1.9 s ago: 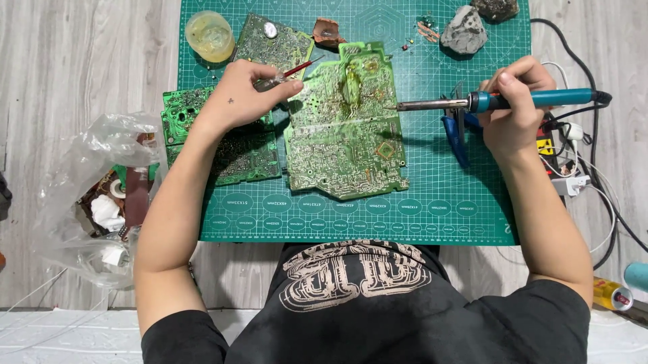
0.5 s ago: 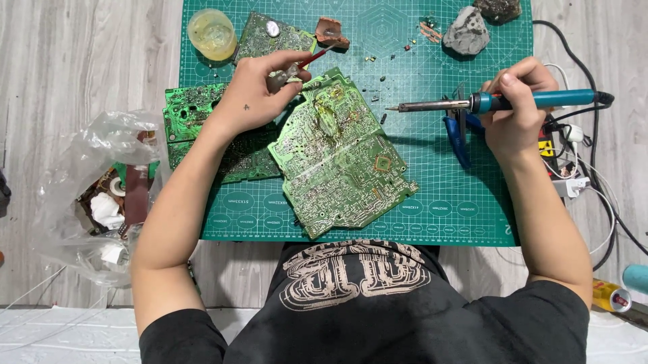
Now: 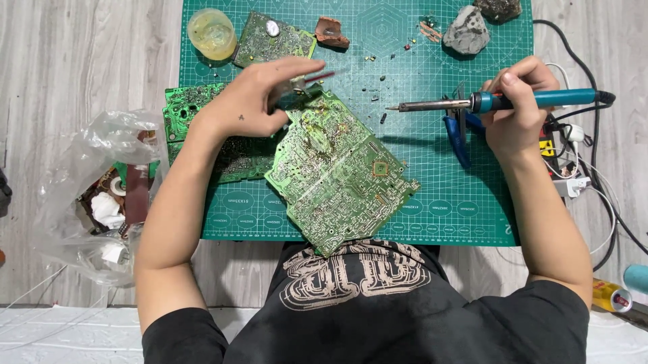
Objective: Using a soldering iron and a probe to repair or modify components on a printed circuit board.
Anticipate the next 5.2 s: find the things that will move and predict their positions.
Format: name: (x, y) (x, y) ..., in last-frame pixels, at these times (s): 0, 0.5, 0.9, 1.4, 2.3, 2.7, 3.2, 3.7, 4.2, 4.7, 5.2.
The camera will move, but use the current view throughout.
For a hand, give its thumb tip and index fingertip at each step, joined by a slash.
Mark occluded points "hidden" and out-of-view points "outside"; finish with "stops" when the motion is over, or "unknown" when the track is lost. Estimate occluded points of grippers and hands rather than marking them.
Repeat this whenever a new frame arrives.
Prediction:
large light-green circuit board: (340, 170) (340, 172) (340, 153) (350, 96) (344, 99) (342, 96) (338, 88) (336, 85) (348, 107) stops
teal soldering iron: (493, 101) (494, 101) (515, 90) (515, 86) (510, 83) (510, 82) (512, 83) (510, 83) (507, 81) (526, 77) (587, 65)
red-shaft screwdriver probe: (306, 80) (308, 96) (294, 68) (275, 38) (269, 49) (265, 49) (262, 41) (262, 38) (311, 87) outside outside
left hand: (275, 110)/(324, 68) (275, 122)/(325, 75) (271, 107)/(312, 55) (269, 91)/(286, 17) (273, 93)/(276, 31) (269, 100)/(277, 38) (266, 91)/(269, 29) (262, 80)/(271, 25) (297, 87)/(313, 76) (304, 7)/outside (322, 15)/(323, 35)
right hand: (506, 75)/(506, 91) (507, 73)/(505, 89) (540, 63)/(539, 75) (543, 60)/(537, 76) (529, 55)/(525, 74) (528, 56)/(527, 73) (531, 54)/(528, 72) (527, 56)/(524, 73) (522, 55)/(522, 70) (550, 52)/(548, 67) (626, 56)/(606, 74)

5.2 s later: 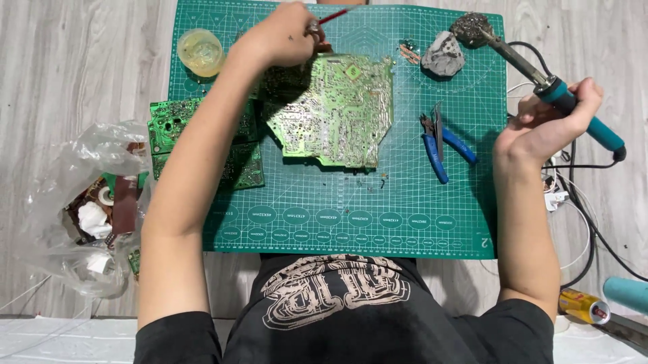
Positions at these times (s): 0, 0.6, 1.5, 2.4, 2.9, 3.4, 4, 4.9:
teal soldering iron: (552, 91) (534, 92) (529, 91) (482, 90) (480, 91) (480, 90) stops
red-shaft screwdriver probe: (320, 21) (303, 38) (329, 48) (323, 39) (327, 38) (331, 40) (335, 25) (366, 38)
reddish-brown pottery shard: (322, 47) (322, 47) (330, 63) (331, 61) (335, 60) (338, 59) (344, 50) (375, 60)
left hand: (308, 37)/(309, 55) (296, 51)/(318, 51) (330, 60)/(319, 54) (327, 55)/(322, 50) (329, 52)/(324, 48) (333, 51)/(322, 49) (333, 38)/(328, 34) (362, 47)/(369, 54)
right hand: (585, 85)/(569, 99) (568, 81)/(550, 101) (559, 81)/(546, 99) (495, 67)/(493, 88) (490, 68)/(490, 86) (490, 68)/(484, 85) stops

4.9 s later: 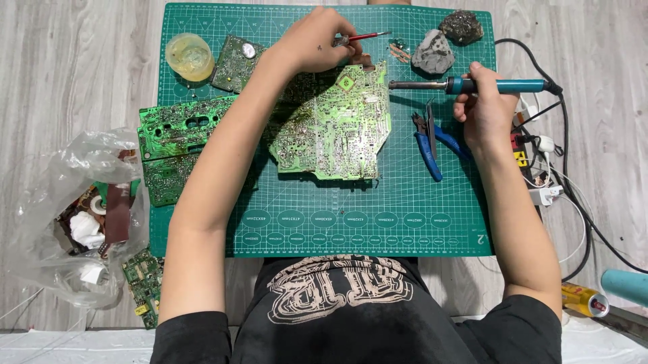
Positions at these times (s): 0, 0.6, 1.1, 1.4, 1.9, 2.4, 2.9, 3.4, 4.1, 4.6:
teal soldering iron: (462, 86) (463, 86) (464, 88) (474, 87) (486, 92) (476, 98) (472, 103) (467, 105) (464, 102) (461, 104)
red-shaft screwdriver probe: (352, 38) (359, 40) (364, 41) (356, 39) (292, 52) (321, 107) (336, 138) (335, 140) stops
left hand: (348, 48)/(356, 55) (365, 59)/(368, 60) (370, 63)/(372, 60) (359, 52)/(367, 51) (300, 84)/(304, 41) (310, 118)/(314, 105) (314, 141)/(336, 129) (315, 146)/(333, 134) (314, 145)/(334, 135) (319, 149)/(327, 146)
right hand: (473, 63)/(469, 79) (474, 63)/(469, 81) (474, 65)/(471, 84) (485, 65)/(483, 85) (506, 64)/(497, 83) (492, 70)/(484, 88) (489, 71)/(482, 91) (484, 72)/(468, 95) (475, 73)/(470, 91) (469, 71)/(462, 92)

